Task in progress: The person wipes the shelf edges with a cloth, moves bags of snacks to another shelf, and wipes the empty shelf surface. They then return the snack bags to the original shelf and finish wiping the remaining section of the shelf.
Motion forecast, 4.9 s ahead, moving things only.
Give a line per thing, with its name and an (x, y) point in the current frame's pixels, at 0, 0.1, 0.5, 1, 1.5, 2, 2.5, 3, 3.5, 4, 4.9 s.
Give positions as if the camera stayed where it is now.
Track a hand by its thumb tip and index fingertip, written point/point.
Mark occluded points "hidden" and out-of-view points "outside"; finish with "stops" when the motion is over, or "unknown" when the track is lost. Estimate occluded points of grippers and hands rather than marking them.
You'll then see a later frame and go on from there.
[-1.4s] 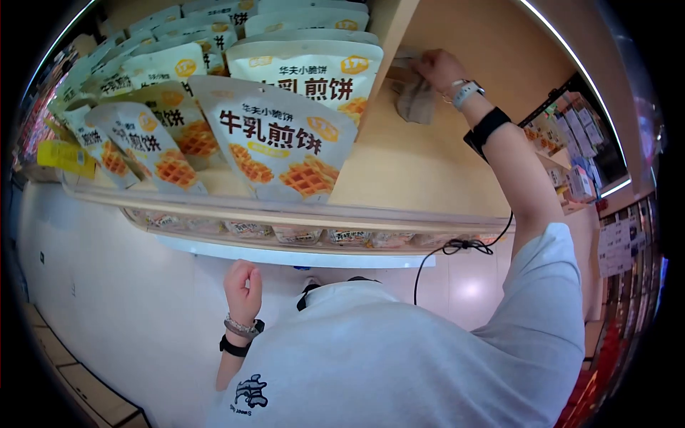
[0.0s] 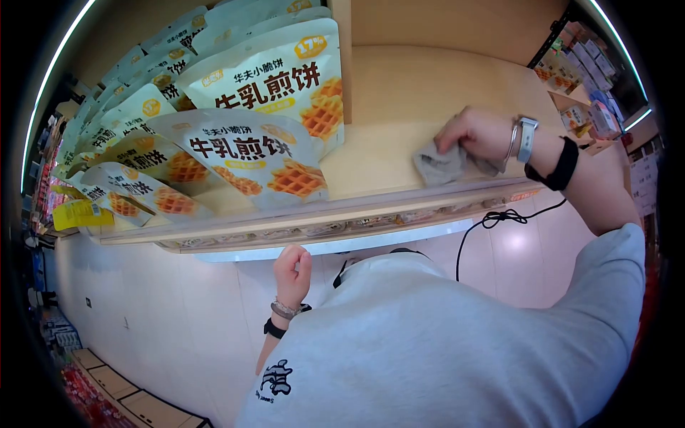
gray cleaning cloth: (449, 163) (461, 115) (409, 111) (416, 104) (373, 147) (502, 144) (572, 139) (571, 90) (400, 129) (449, 121) (567, 134)
left hand: (306, 254)/(304, 260) (303, 255)/(301, 261) (298, 261)/(297, 268) (291, 267)/(291, 274) (306, 261)/(305, 269) (370, 247)/(367, 255) (434, 230)/(429, 237) (413, 233)/(409, 240) (347, 255)/(345, 263) (355, 250)/(353, 258) (426, 238)/(421, 245)
right hand: (465, 136)/(442, 145) (474, 92)/(453, 95) (426, 76)/(412, 72) (410, 86)/(400, 71) (389, 185)/(374, 175) (529, 171)/(522, 170) (585, 164)/(580, 161) (576, 72)/(576, 71) (392, 107)/(369, 95) (446, 146)/(426, 110) (565, 132)/(560, 119)

